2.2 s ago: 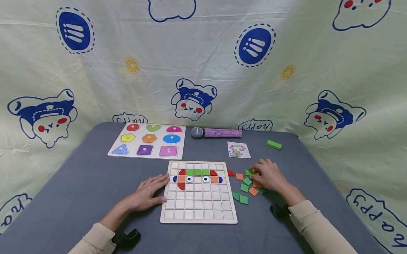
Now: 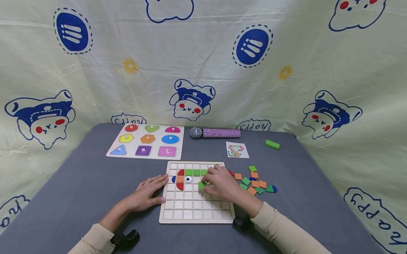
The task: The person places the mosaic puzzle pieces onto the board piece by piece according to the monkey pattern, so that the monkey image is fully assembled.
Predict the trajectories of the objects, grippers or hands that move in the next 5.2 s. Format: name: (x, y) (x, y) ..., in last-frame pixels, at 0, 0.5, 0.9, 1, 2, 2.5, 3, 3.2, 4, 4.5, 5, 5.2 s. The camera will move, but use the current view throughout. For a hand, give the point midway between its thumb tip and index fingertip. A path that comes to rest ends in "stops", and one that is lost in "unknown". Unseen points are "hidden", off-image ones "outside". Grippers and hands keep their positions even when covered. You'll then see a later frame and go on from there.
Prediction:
light green square tile: (202, 186) (195, 183) (189, 185) stops
green square tile: (242, 200) (242, 200) (242, 200) (242, 200) (242, 200) (242, 200) (242, 200) (242, 200) (242, 199) (232, 190) (212, 186) (208, 187)
right hand: (209, 185) (202, 183) (197, 185) (196, 185) (199, 184) (218, 178) (239, 186) (243, 192) (251, 199) (240, 191) (221, 186) (218, 186)

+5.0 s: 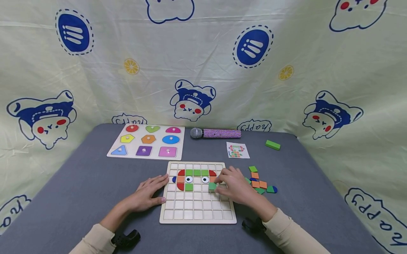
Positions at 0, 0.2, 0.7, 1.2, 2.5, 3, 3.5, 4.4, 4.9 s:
red quarter-circle tile: hidden hidden hidden hidden (229, 173) (230, 175) (232, 183) stops
orange square tile: (239, 177) (239, 177) (239, 177) (239, 177) (239, 177) (239, 180) (243, 188) hidden hidden
green square tile: (243, 188) (243, 188) (243, 188) (243, 188) (243, 188) (243, 188) (246, 195) stops
right hand: (222, 186) (218, 186) (215, 187) (217, 185) (237, 170) (238, 169) (240, 177) (239, 182) (241, 183)

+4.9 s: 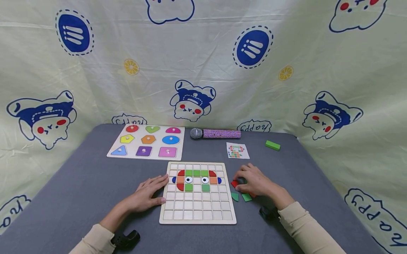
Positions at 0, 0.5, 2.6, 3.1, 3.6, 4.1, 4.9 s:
red quarter-circle tile: (235, 183) (234, 183) (214, 187) stops
green quarter-circle tile: (235, 197) (235, 197) (235, 197) (235, 197) (235, 197) (234, 194) (224, 194)
right hand: (240, 183) (238, 184) (236, 176) (246, 187) (241, 192) (240, 193) (232, 194)

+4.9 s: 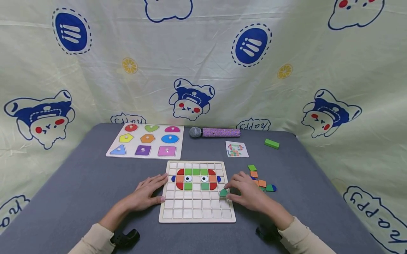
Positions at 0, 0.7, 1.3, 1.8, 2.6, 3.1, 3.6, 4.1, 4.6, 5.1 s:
green quarter-circle tile: (223, 193) (189, 196) (180, 194) stops
right hand: (232, 192) (199, 195) (190, 192) (189, 193) (196, 190) (226, 187) (243, 186) (248, 186) stops

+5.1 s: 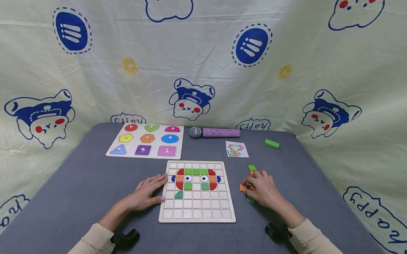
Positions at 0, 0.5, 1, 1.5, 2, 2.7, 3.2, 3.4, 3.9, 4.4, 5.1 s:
orange square tile: (243, 188) (242, 188) (226, 190) (200, 196) (189, 194) stops
right hand: (249, 187) (247, 187) (231, 190) (206, 195) (196, 192) (195, 192) (214, 186) (231, 185) (253, 189) (258, 191) (254, 189)

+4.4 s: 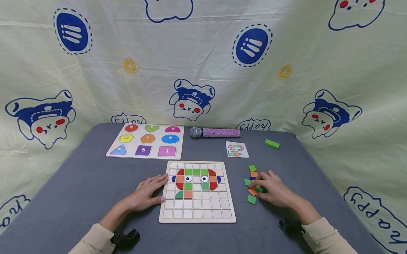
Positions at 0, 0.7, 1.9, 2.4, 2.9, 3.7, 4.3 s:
orange square tile: (252, 191) (249, 189) (201, 195) (197, 194) stops
right hand: (258, 191) (254, 190) (209, 195) (205, 193) (210, 191) (254, 167) (262, 167)

